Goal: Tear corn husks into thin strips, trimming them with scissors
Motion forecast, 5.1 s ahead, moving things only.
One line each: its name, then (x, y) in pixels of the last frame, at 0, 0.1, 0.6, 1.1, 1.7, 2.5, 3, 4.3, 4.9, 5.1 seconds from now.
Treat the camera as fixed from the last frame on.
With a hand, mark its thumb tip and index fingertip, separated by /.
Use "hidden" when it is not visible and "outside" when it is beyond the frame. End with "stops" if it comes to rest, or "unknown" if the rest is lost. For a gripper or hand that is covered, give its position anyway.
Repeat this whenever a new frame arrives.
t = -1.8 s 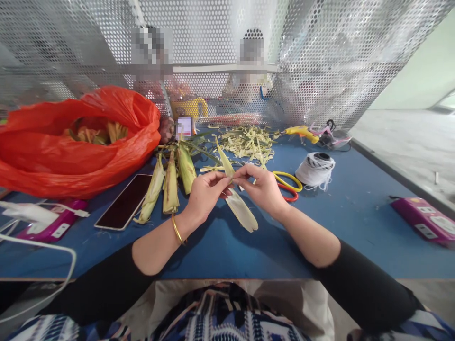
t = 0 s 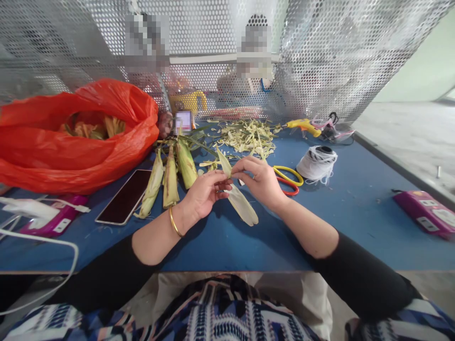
right hand: (234, 172)/(232, 178) (235, 171)/(232, 178) (236, 174)/(236, 179) (235, 174)/(233, 176) (237, 173)/(237, 176) (234, 175)/(232, 176) (236, 173)/(236, 177) (233, 175)/(234, 177) (234, 173)/(237, 170) (234, 173)/(236, 171)

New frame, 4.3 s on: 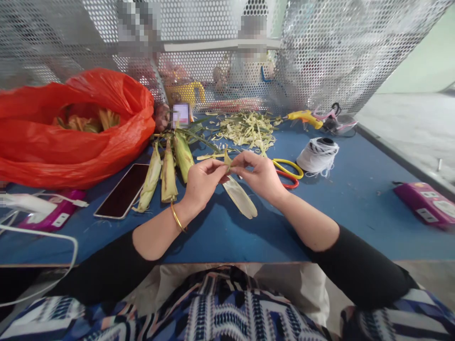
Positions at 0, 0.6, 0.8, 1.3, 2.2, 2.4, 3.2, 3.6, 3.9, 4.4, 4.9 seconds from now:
folded green corn husk strip: (227, 162) (230, 164) (230, 164) (233, 163) (242, 151) (244, 147) (234, 143) (238, 152) (239, 152) stops
red and yellow handled scissors: (284, 171) (284, 171) (284, 171) (284, 171) (274, 167) (273, 165) (273, 167) (269, 172) (269, 172) (269, 171) (276, 165)
left hand: (229, 167)/(229, 169) (235, 171)/(233, 170) (235, 169)/(231, 171) (233, 166)/(228, 168) (238, 152)/(238, 155) (242, 148)/(242, 151) (233, 146)/(233, 148) (242, 149)/(239, 153) (241, 151)/(239, 154) (243, 150)/(241, 152) (242, 149)/(240, 150)
right hand: (232, 168)/(233, 170) (233, 166)/(236, 162) (233, 166)/(235, 164) (232, 170)/(236, 171) (286, 175)/(281, 169) (286, 178)/(278, 166) (266, 188)/(265, 168) (260, 185)/(260, 172) (261, 187)/(258, 175) (261, 184)/(257, 178) (266, 180)/(264, 170)

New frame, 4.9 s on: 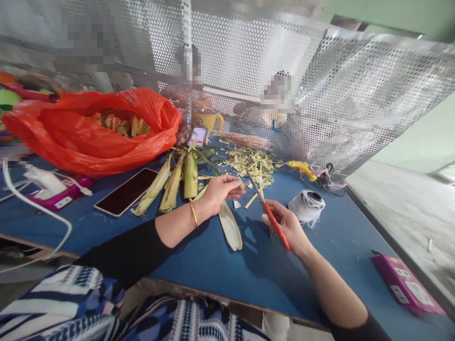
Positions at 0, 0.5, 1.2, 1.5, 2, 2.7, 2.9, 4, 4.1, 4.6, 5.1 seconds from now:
folded green corn husk strip: (242, 185) (242, 187) (243, 187) (239, 182) (239, 178) (243, 184) (243, 184) (207, 195) (214, 200) (256, 213) (271, 220)
red and yellow handled scissors: (267, 207) (269, 214) (268, 211) (269, 209) (269, 208) (264, 211) (265, 211) (254, 213) stops
left hand: (242, 183)/(240, 183) (244, 191)/(243, 188) (245, 193)/(242, 189) (243, 183)/(239, 180) (239, 177)/(236, 177) (242, 184)/(239, 183) (242, 183)/(238, 183) (203, 200)/(205, 197) (209, 202)/(213, 200) (253, 215)/(255, 216) (269, 219)/(275, 225)
right hand: (256, 217)/(257, 206) (260, 224)/(257, 209) (261, 221)/(258, 208) (262, 218)/(259, 206) (258, 221)/(259, 205) (254, 219)/(253, 211) (256, 216)/(255, 211) (279, 225)/(272, 222) (287, 227)/(283, 221) (283, 221)/(282, 225) (271, 241)/(267, 248)

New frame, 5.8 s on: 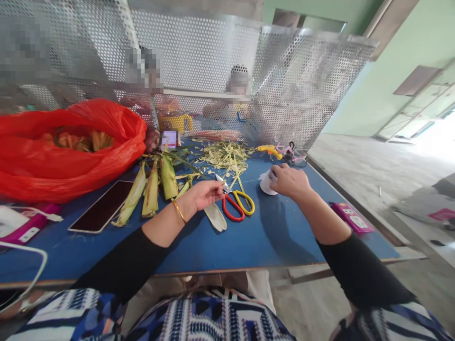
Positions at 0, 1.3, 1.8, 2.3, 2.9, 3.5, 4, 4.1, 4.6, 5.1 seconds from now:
red and yellow handled scissors: (232, 197) (259, 201) (253, 218) stops
left hand: (223, 183)/(222, 185) (220, 182)/(219, 183) (221, 182)/(219, 184) (220, 184)/(220, 185) (220, 187)/(222, 188) (222, 187)/(222, 188) (223, 185)/(222, 187) (224, 185)/(222, 187) (222, 186)/(221, 187) (230, 189)/(227, 191)
right hand: (272, 184)/(271, 175) (256, 198)/(256, 206) (257, 201)/(261, 207) unknown

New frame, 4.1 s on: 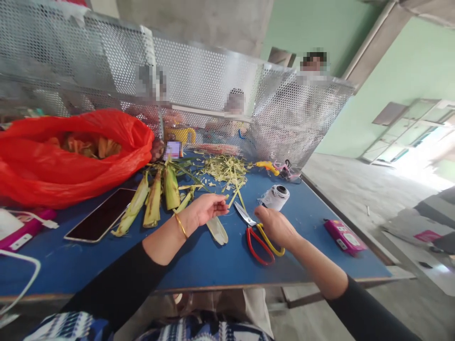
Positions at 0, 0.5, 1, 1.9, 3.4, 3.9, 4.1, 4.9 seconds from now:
folded green corn husk strip: (227, 197) (226, 197) (233, 198) (233, 200) (232, 201) (230, 198) (229, 196) (228, 211)
left hand: (227, 196)/(226, 199) (225, 197)/(225, 199) (233, 201)/(231, 203) (232, 202)/(230, 203) (231, 203)/(230, 205) (228, 199)/(228, 200) (228, 198)/(228, 199) (229, 211)/(225, 212)
right hand: (259, 219)/(254, 224) (270, 191)/(282, 189) (250, 201)/(245, 193) (260, 209)/(258, 211) (284, 247)/(283, 255) (246, 217)/(242, 223) (257, 174)/(251, 174) (232, 215)/(235, 219)

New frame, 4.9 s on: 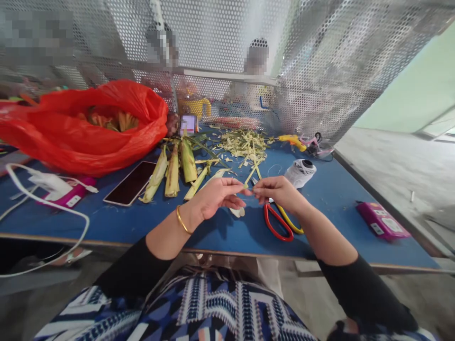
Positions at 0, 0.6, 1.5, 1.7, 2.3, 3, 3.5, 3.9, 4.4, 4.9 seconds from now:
folded green corn husk strip: (246, 187) (220, 172) (240, 169) (243, 166) (243, 166) (238, 174) (237, 171) (234, 175) (235, 176) (230, 173)
cross-shaped corn husk piece: (208, 162) (208, 162) (210, 163) (216, 164) (234, 171) (234, 178) (232, 173) (232, 176) (233, 176) (228, 172)
left hand: (246, 187)/(243, 188) (219, 178)/(216, 178) (205, 162)/(204, 165) (211, 162)/(211, 166) (223, 160)/(226, 173) (238, 176)/(235, 180) (236, 175)/(233, 171) (237, 178)/(233, 175) (239, 176)/(234, 176) (233, 172)/(229, 173)
right hand: (250, 191)/(253, 195) (230, 173)/(227, 170) (243, 168)/(244, 175) (244, 164)/(246, 171) (246, 165)/(246, 171) (241, 170)/(244, 176) (241, 169)/(243, 173) (236, 175)/(239, 179) (235, 175)/(240, 180) (238, 177)/(231, 176)

